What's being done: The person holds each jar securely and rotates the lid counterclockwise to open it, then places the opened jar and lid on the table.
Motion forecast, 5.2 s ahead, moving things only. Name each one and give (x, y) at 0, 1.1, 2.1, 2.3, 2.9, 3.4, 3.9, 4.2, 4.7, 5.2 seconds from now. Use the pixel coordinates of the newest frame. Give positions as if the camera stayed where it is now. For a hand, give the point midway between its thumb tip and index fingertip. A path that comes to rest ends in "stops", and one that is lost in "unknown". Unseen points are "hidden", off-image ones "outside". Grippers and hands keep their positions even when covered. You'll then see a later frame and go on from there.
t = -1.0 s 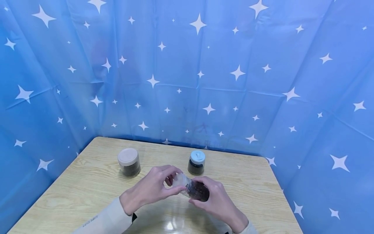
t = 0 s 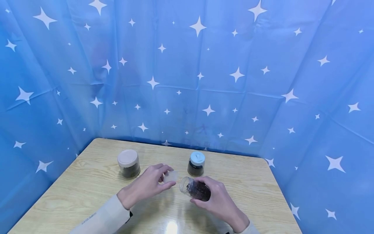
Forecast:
tall clear jar with dark contents: (196, 189) (198, 190) (198, 190) (198, 190) (199, 190) (201, 190) (202, 188) (205, 185) (215, 183) (224, 178)
translucent white lid: (171, 176) (165, 179) (163, 181) (163, 181) (163, 180) (163, 180) (163, 180) (163, 180) hidden hidden
left hand: (178, 178) (172, 180) (170, 181) (170, 181) (170, 179) (170, 178) (172, 179) (175, 181) (180, 185) (184, 188)

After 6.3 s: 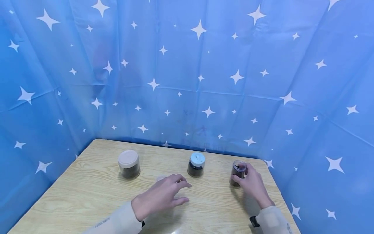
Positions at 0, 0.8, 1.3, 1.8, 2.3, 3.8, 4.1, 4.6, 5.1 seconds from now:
left hand: (194, 193) (196, 190) (195, 185) (191, 179) (191, 173) (196, 165) (197, 165) (201, 165) (201, 169)
right hand: (240, 171) (244, 170) (245, 165) (244, 161) (234, 160) (213, 163) (210, 164) stops

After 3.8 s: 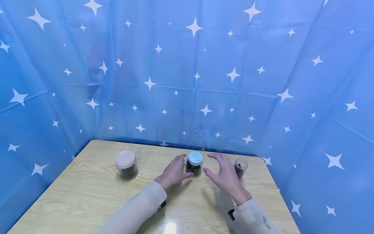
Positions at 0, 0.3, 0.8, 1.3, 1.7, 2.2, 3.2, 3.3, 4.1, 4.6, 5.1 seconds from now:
small round jar with dark contents: (194, 169) (194, 168) (194, 167) (192, 169) (189, 170) (185, 173) (181, 181) (181, 181) (179, 188) stops
light blue lid: (195, 157) (196, 157) (196, 158) (193, 161) (193, 163) (193, 168) (194, 177) (194, 178) (194, 186) stops
left hand: (194, 164) (195, 164) (199, 164) (199, 168) (197, 170) (193, 175) (192, 183) (192, 183) (191, 190) stops
right hand: (211, 162) (208, 163) (208, 163) (207, 164) (204, 164) (199, 165) (196, 174) (196, 174) (196, 182) (197, 185) (196, 186)

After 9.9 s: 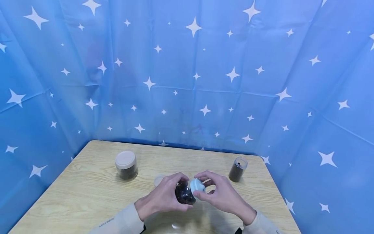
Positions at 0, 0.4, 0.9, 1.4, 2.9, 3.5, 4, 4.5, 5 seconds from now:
right hand: (198, 186) (198, 186) (198, 189) (200, 194) (196, 181) (195, 183) (197, 188) (199, 193) (198, 191)

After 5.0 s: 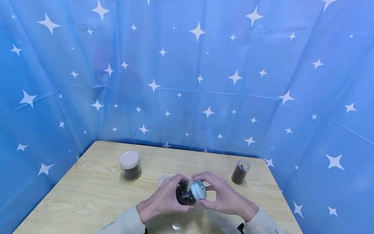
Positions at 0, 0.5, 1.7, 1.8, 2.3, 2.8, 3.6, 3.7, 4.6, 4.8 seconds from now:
right hand: (200, 192) (199, 187) (198, 184) (198, 184) (198, 185) (198, 187) (198, 189) (199, 189) stops

